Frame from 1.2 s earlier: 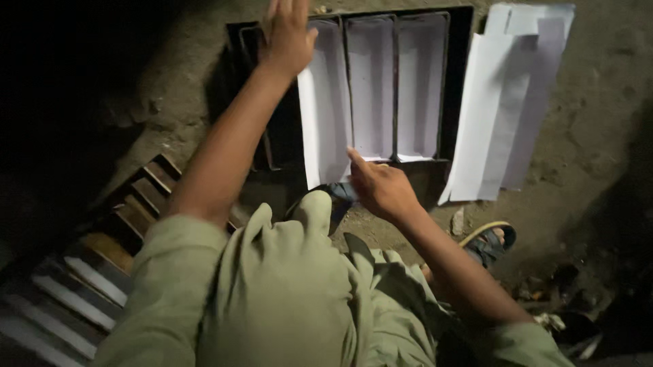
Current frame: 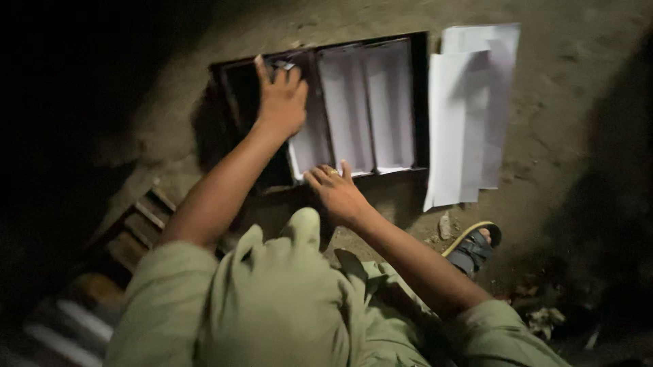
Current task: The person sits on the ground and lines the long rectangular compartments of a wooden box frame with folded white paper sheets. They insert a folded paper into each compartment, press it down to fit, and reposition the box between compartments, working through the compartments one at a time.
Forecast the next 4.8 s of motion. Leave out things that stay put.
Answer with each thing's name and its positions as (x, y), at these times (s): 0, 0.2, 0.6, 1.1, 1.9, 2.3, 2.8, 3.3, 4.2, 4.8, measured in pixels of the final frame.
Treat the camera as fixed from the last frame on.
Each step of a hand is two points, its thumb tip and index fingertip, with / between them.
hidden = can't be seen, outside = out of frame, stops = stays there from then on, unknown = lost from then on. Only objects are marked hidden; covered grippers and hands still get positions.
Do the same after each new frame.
folded white paper liner: (456, 127) (456, 127) (459, 124) (472, 120) (473, 112) (365, 132) (302, 140) (298, 144) (254, 136) (255, 124)
left hand: (306, 92)/(306, 79) (305, 129)/(305, 106) (285, 167)/(271, 139) (273, 175)/(245, 147) (271, 170)/(263, 162) (350, 113)/(347, 101) (304, 70)/(304, 61) (293, 71)/(287, 51) (230, 65)/(226, 37) (276, 188)/(259, 179)
right hand: (322, 193)/(310, 168) (396, 170)/(405, 144) (425, 176)/(450, 170) (442, 175)/(450, 171) (461, 145)/(464, 147) (327, 186)/(335, 180) (339, 97)/(332, 92) (314, 75)/(307, 75) (302, 210)/(297, 169) (296, 194)/(294, 187)

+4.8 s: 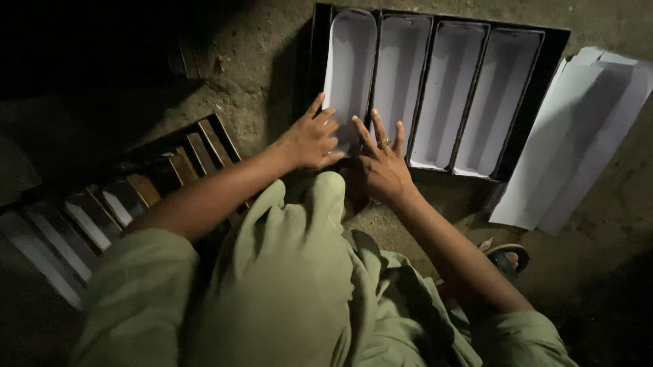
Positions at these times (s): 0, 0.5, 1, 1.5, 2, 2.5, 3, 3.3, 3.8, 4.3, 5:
folded white paper liner: (349, 84) (349, 98) (345, 80) hidden hidden hidden hidden hidden hidden hidden hidden
dark tray with unlined compartments: hidden hidden hidden (264, 54) (403, 77) (418, 85) (428, 88) (404, 82) (405, 78) (406, 76) (422, 61)
dark rectangular loaf tin: hidden hidden hidden (343, 40) (505, 95) (520, 97) (533, 107) (507, 105) (501, 106) (509, 108) (549, 144)
left hand: (344, 156)/(329, 141) (354, 58)/(368, 29) (188, 28)/(175, 13) (338, 113)/(346, 118) (317, 80)/(302, 58) (296, 69)/(279, 61) (310, 99)/(296, 104) (290, 74)/(268, 70) (288, 76)/(257, 56) (277, 90)/(253, 65) (466, 122)/(542, 134)
right hand: (359, 169)/(357, 161) (329, 177)/(331, 143) (337, 167)/(329, 136) (351, 102)/(364, 78) (494, 148)/(514, 113) (514, 154)/(532, 150) (549, 181)/(506, 184) (526, 179)/(484, 175) (508, 161)/(506, 156) (514, 138)/(522, 150) (581, 164)/(588, 168)

